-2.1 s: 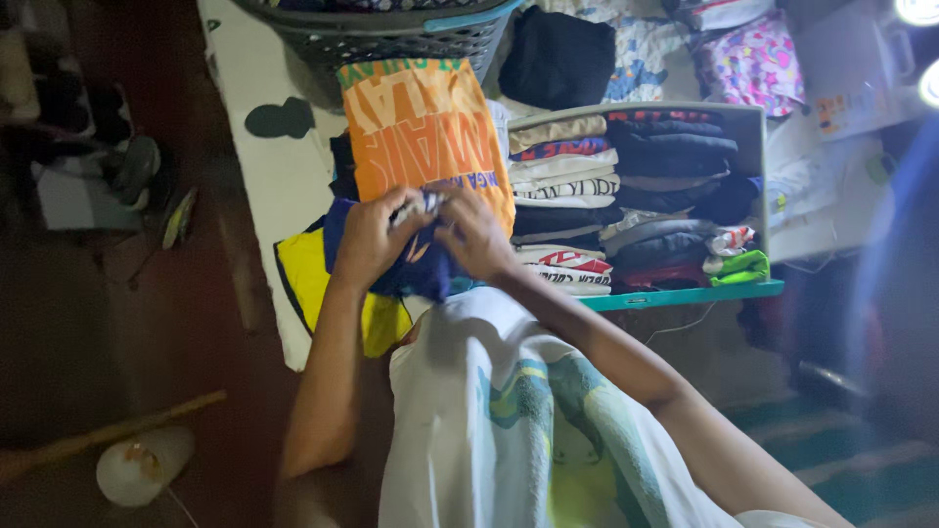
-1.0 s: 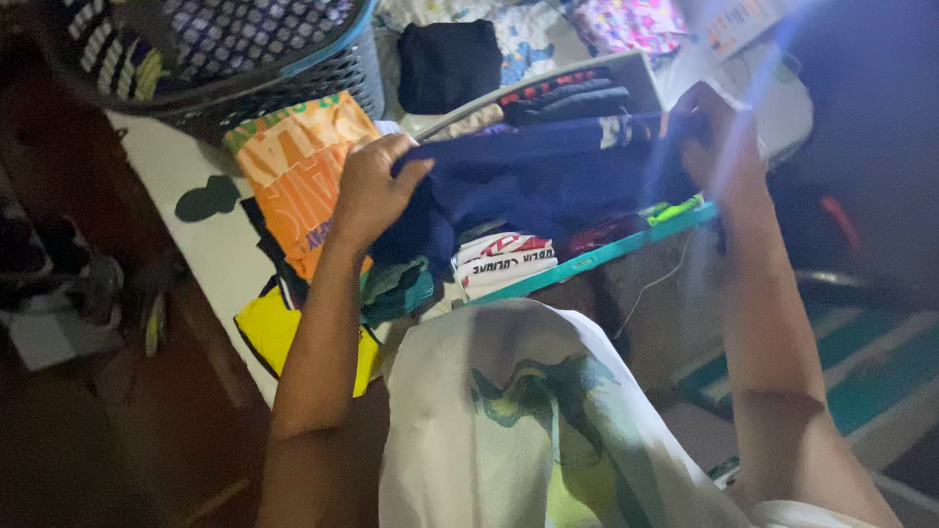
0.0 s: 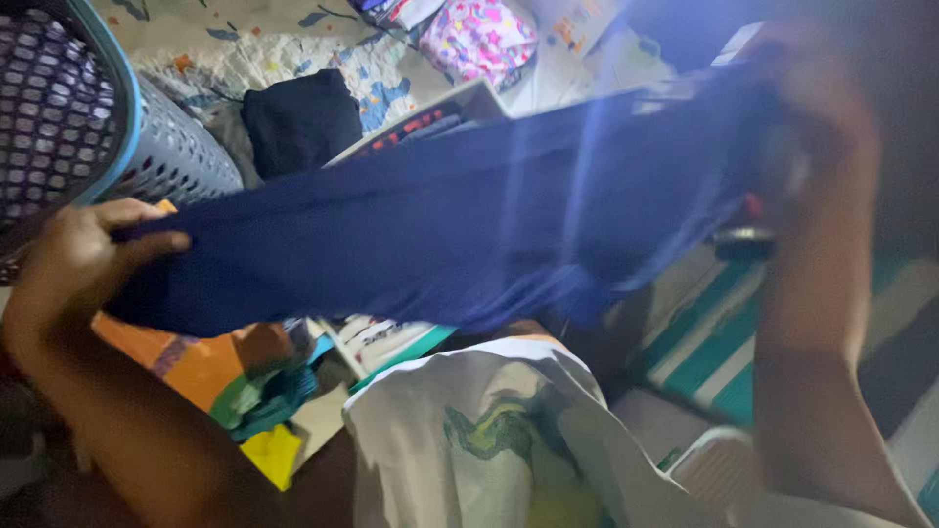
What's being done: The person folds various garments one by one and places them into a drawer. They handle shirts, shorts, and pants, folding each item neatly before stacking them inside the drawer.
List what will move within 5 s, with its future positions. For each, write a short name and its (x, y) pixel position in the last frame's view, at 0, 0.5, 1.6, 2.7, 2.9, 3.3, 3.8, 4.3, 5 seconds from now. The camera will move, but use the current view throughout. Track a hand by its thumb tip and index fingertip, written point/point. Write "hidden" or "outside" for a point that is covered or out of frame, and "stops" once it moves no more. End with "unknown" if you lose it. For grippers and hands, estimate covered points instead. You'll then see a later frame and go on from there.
royal blue shorts: (469, 227) (454, 188) (445, 155) (465, 189) (496, 165) (502, 168) (543, 158) (566, 151) (481, 149)
left hand: (193, 246)/(176, 231) (331, 214)/(325, 198) (327, 196)/(304, 201) (342, 246)/(326, 241) (476, 180)/(475, 189) (459, 192)/(418, 177) (532, 151)/(524, 161) (565, 148)/(534, 155) (473, 184)/(475, 169)
right hand: (737, 86)/(727, 72) (560, 116)/(563, 107) (531, 103)/(530, 56) (534, 231)/(506, 194) (559, 173)/(553, 150) (576, 161)/(571, 143) (609, 136)/(597, 133) (595, 143)/(591, 142) (522, 149)/(510, 135)

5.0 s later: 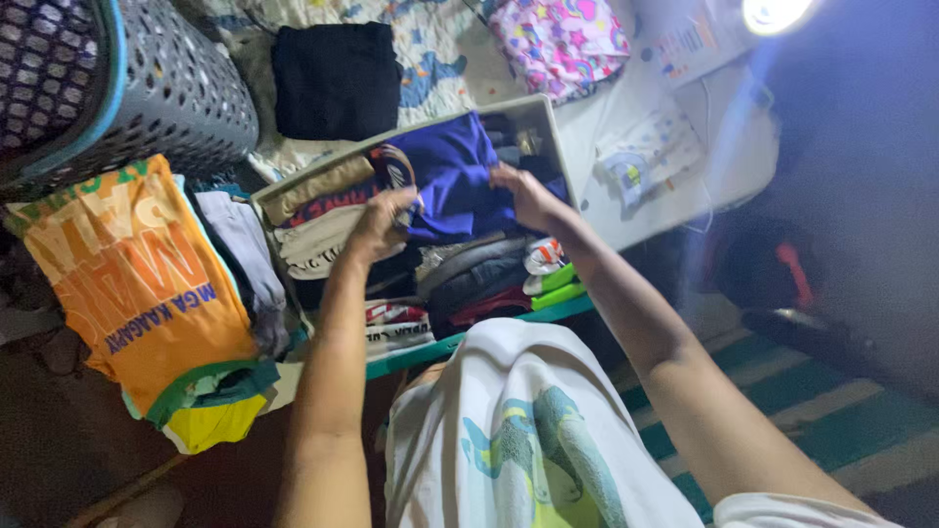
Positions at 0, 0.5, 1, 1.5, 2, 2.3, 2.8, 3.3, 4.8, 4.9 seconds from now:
royal blue shorts: (452, 179) (452, 143) (454, 131) (467, 146) (568, 174) (563, 191) (564, 208) (541, 157) stops
orange printed shirt: (139, 286) (139, 286) (139, 286) (139, 286) (139, 286) (139, 286) (139, 286) (139, 286) (125, 264) (144, 293)
left hand: (416, 224)/(424, 208) (457, 185)/(457, 154) (443, 128)/(423, 98) (465, 123)/(440, 111) (567, 125)/(556, 128) (581, 117)/(574, 117) (603, 117)/(598, 118) (430, 213)/(428, 191) outside (20, 321)/outside
right hand: (495, 202)/(487, 182) (485, 150)/(494, 174) (537, 155)/(545, 145) (518, 195)/(530, 196) (553, 218)/(556, 206) (614, 225)/(609, 185) (583, 249)/(582, 223) (577, 217)/(573, 195) (198, 229)/(214, 191) (187, 249)/(205, 235)

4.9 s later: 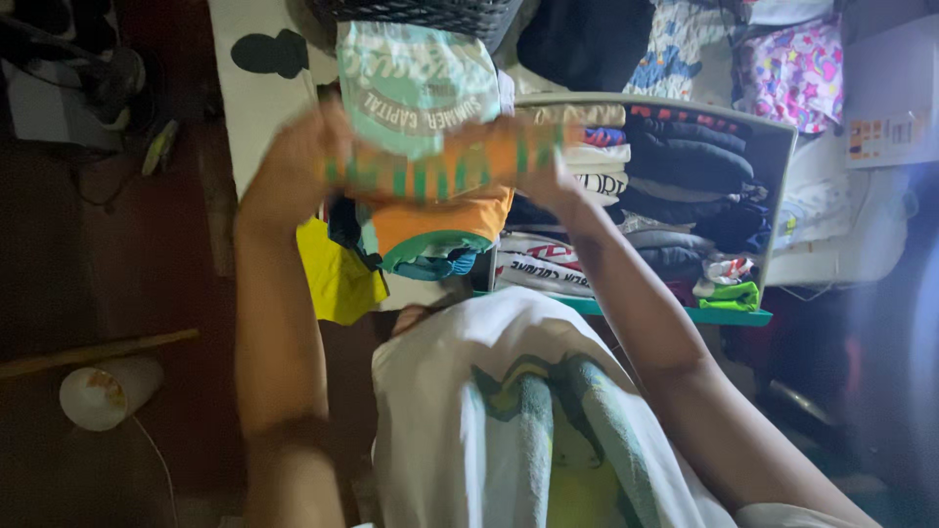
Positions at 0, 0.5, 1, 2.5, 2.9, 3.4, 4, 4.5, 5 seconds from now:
orange printed shirt: (437, 183) (451, 234) (408, 179) (290, 238) stops
mint green printed shirt: (415, 91) (415, 91) (415, 91) (373, 54) (403, 205) (398, 159) (455, 103) (657, 94) (754, 142)
left hand: (365, 156)/(345, 156) (398, 267)/(402, 207) (351, 197)/(341, 154) (312, 62)/(285, 31) (385, 306)/(385, 286) (359, 153)/(291, 124) (415, 127)/(408, 98) (636, 114)/(618, 81) (706, 177)/(763, 155)
right hand: (480, 164)/(487, 158) (519, 223)/(509, 214) (517, 151)/(504, 116) (528, 47)/outside (511, 238)/(457, 264) (453, 186)/(476, 154) (618, 196)/(617, 179) (651, 189)/(668, 180) (665, 207)/(689, 171)

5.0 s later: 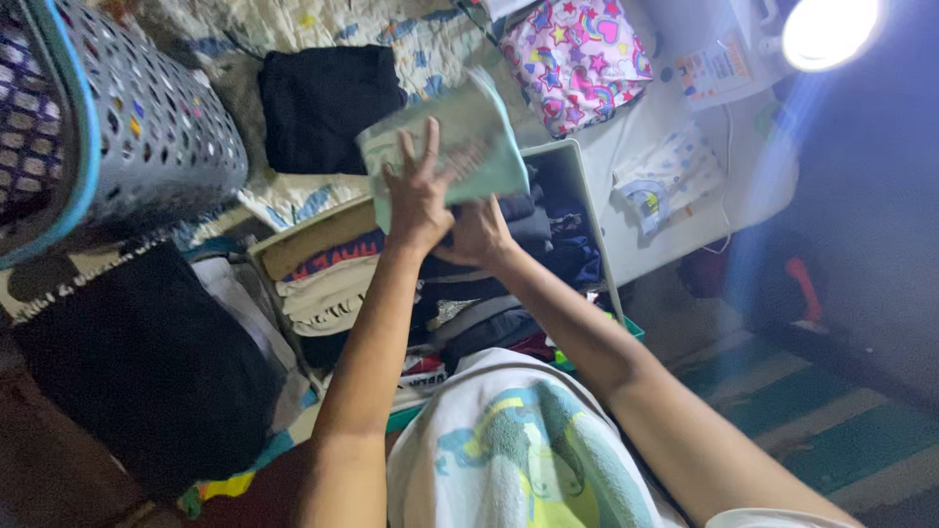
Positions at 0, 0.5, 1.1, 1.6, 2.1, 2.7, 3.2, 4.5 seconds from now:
mint green printed shirt: (443, 154) (467, 168) (477, 178) (395, 183) stops
black shirt with red and white print: (147, 367) (147, 367) (147, 367) (147, 367) (189, 353) outside (65, 448) outside
light gray shorts: (249, 315) (249, 315) (249, 315) (249, 315) (249, 315) (249, 315) (249, 315) (174, 341)
left hand: (438, 204)/(472, 152) (490, 170)/(479, 165) (479, 166)/(473, 152) (352, 273)/(344, 254) (114, 305)/(60, 280) outside outside/(126, 506) outside
right hand: (429, 249)/(434, 195) (444, 250)/(449, 210) (459, 233)/(458, 200) (444, 218)/(435, 179) (346, 325)/(320, 304) (181, 388)/(157, 323) (187, 432)/(180, 444) (149, 404)/(109, 394)

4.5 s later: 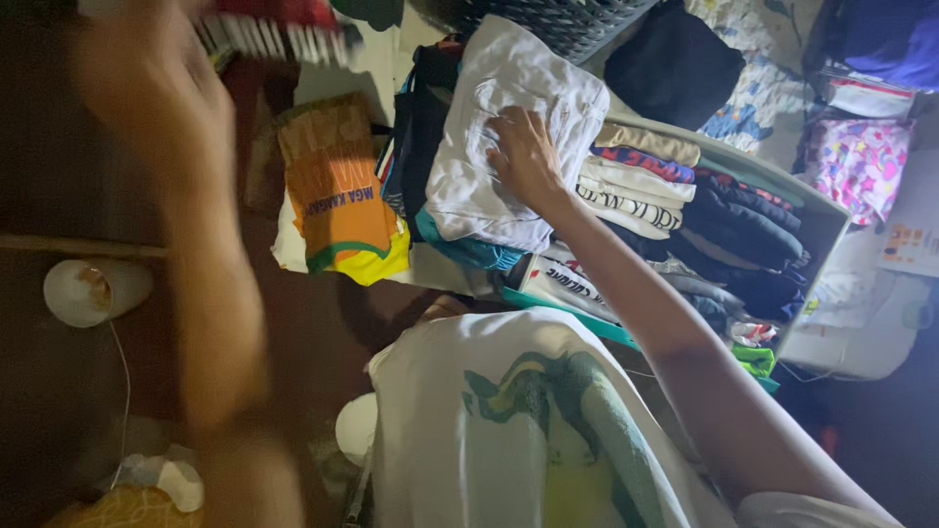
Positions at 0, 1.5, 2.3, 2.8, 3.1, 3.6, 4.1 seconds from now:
black shirt with red and white print: (279, 29) (362, 183) stops
light gray shorts: (514, 132) (625, 222) (634, 365) (627, 450) outside outside outside
beige cap: hidden (548, 163) (551, 180) (576, 205) stops
left hand: (188, 68)/(181, 27) (589, 254)/(619, 210) (549, 154)/(540, 141) (619, 286)/(623, 272) (558, 458)/(570, 449) (522, 519)/(531, 508) (514, 474)/(524, 457)
right hand: (493, 157)/(491, 126) (672, 236)/(619, 211) (666, 400)/(677, 372) (650, 493)/(657, 471) outside outside outside

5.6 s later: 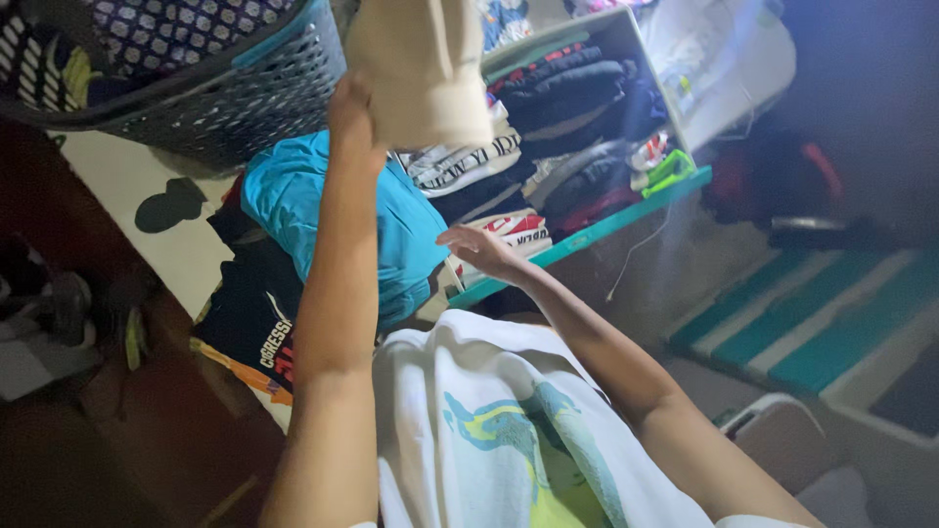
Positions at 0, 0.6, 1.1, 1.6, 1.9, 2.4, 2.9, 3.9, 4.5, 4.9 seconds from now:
beige cap: (421, 66) (427, 28) (427, 28) (427, 28) (427, 28) (427, 28) (427, 28) (427, 28) hidden hidden
tan and gray shorts with striped garment: hidden hidden hidden outside outside outside outside (539, 203) (716, 422) outside
left hand: (361, 75)/(372, 60) (330, 284)/(293, 288) (354, 244)/(312, 230) outside outside outside outside (476, 184)/(491, 185) (671, 402)/(683, 393) (859, 487)/(866, 487)
right hand: (454, 251)/(440, 241) (440, 298)/(417, 273) (470, 209)/(459, 179) outside outside outside outside (597, 231)/(590, 199) (790, 469)/(771, 447) outside

